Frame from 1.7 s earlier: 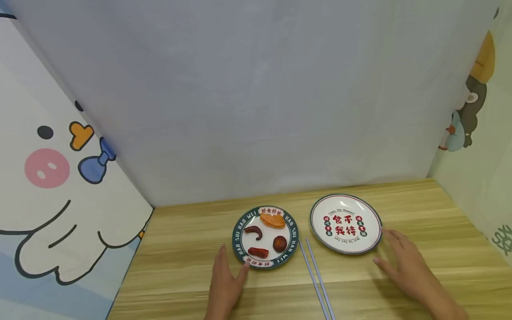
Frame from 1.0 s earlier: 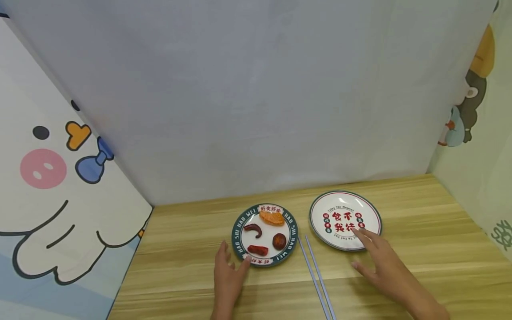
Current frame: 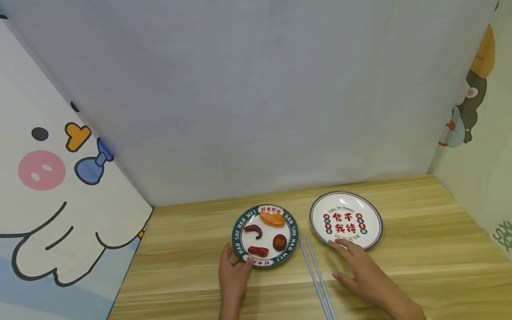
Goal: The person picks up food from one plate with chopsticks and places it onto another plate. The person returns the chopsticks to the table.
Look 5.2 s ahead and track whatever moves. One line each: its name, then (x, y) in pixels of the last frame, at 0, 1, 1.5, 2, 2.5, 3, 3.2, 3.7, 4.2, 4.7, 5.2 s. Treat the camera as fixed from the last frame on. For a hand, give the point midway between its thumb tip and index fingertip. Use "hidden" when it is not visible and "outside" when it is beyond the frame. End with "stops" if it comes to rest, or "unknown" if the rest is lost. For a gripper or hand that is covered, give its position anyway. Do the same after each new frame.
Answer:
pair of light blue chopsticks: (318, 279) (318, 279) (319, 278) (317, 280) (316, 280) (313, 283) (313, 283) (313, 283) (310, 286) (305, 290) (296, 259)
right hand: (324, 250) (312, 259) (308, 260) (302, 261) (303, 266) (303, 269) (304, 267) (305, 270) (306, 274) (302, 275) (301, 260)

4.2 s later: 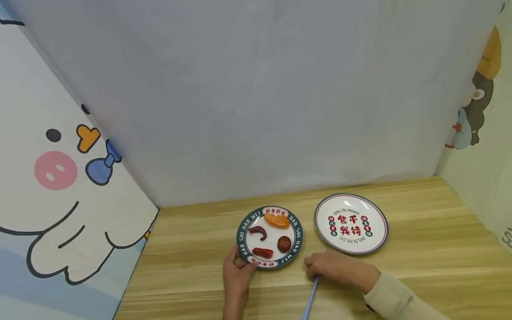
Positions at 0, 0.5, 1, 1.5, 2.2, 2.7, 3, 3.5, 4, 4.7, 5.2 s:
pair of light blue chopsticks: (314, 288) (309, 292) (300, 260) (314, 247) (341, 255) (339, 257) (332, 255) (319, 252) (309, 250) (307, 248) (306, 247)
right hand: (311, 276) (307, 276) (306, 261) (308, 257) (307, 256) (304, 250) (300, 245) (290, 243) (284, 240) (280, 239) (278, 240)

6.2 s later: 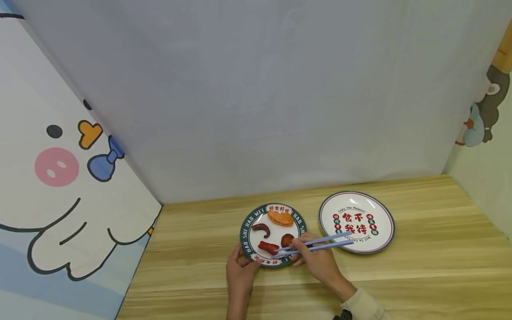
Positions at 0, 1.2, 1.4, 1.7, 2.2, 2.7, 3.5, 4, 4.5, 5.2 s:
pair of light blue chopsticks: (314, 244) (329, 241) (331, 241) (336, 239) (348, 235) (362, 234) (389, 230) (403, 226) (413, 225) (419, 225)
red sausage piece: (269, 248) (275, 239) (277, 238) (281, 236) (291, 230) (303, 224) (328, 216) (342, 211) (352, 210) (361, 209)
right hand: (286, 237) (302, 230) (304, 229) (309, 227) (319, 224) (331, 220) (356, 213) (368, 209) (375, 208) (384, 207)

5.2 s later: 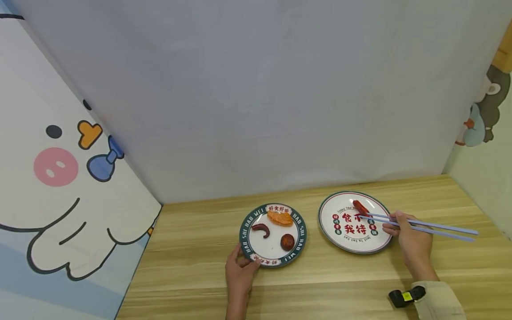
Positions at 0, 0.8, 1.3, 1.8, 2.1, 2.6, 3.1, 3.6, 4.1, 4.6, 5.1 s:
pair of light blue chopsticks: (418, 225) (421, 227) (424, 225) (407, 223) (403, 223) (393, 225) (377, 230) (365, 233) (354, 237) (342, 242) (329, 245)
right hand: (384, 208) (386, 208) (386, 205) (369, 205) (365, 205) (355, 208) (342, 214) (331, 219) (320, 224) (310, 231) (300, 236)

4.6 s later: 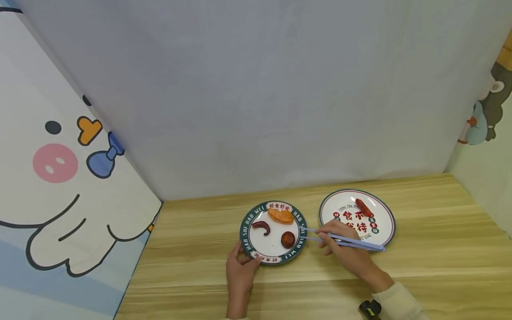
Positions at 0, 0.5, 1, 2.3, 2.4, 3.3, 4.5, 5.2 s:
pair of light blue chopsticks: (342, 240) (330, 243) (322, 248) (316, 258) (316, 259) (312, 256) (325, 243) (332, 243)
round brown food piece: (288, 239) (288, 239) (288, 239) (283, 243) (282, 243) (279, 246) (278, 245) (282, 243)
right hand: (311, 229) (301, 234) (295, 238) (289, 246) (288, 247) (285, 247) (299, 231) (305, 230)

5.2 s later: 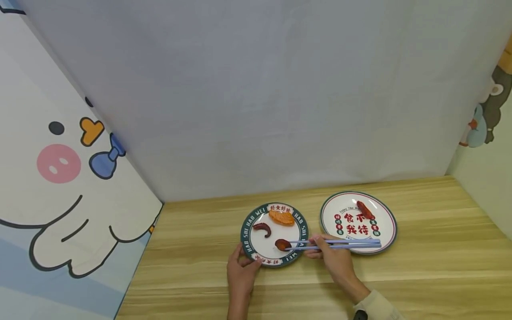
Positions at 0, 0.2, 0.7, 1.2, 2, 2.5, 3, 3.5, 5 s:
pair of light blue chopsticks: (333, 244) (335, 244) (341, 242) (347, 240) (361, 235) (372, 233) (383, 230) (393, 227) (390, 218)
round brown food piece: (283, 244) (284, 243) (289, 240) (294, 235) (304, 228) (314, 223) (325, 217) (334, 212) (346, 206)
right hand: (306, 232) (309, 231) (314, 228) (318, 225) (330, 219) (340, 217) (349, 212) (358, 209) (361, 202)

